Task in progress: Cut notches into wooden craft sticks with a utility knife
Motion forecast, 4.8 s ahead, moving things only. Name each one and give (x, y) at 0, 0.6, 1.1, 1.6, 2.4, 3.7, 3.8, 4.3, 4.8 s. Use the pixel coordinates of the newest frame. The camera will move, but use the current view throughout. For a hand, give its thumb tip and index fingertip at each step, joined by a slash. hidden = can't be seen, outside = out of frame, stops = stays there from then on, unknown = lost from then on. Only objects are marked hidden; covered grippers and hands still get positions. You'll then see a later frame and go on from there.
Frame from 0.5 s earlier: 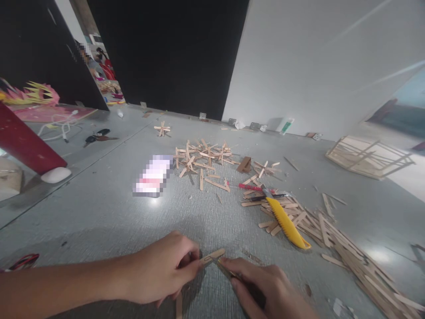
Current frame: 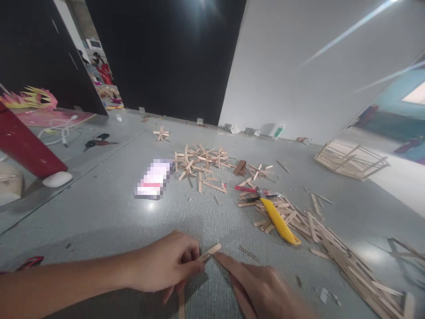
wooden craft stick: (207, 255) (205, 253) (203, 256) (201, 233) stops
slim dark craft knife: (229, 273) hidden hidden (241, 249) (224, 254) (222, 254) (222, 253) stops
left hand: (210, 266)/(193, 274) (207, 268)/(190, 274) (206, 268)/(188, 273) (203, 247)/(196, 252) (205, 242)/(193, 252) (208, 238)/(193, 252) (209, 238)/(193, 252) stops
right hand: (236, 279)/(212, 256) (238, 259)/(226, 273) (231, 251)/(224, 263) (253, 256)/(236, 243) (236, 271)/(222, 244) (238, 271)/(221, 242) (237, 270)/(220, 241) (236, 269)/(218, 241) (236, 273)/(220, 243)

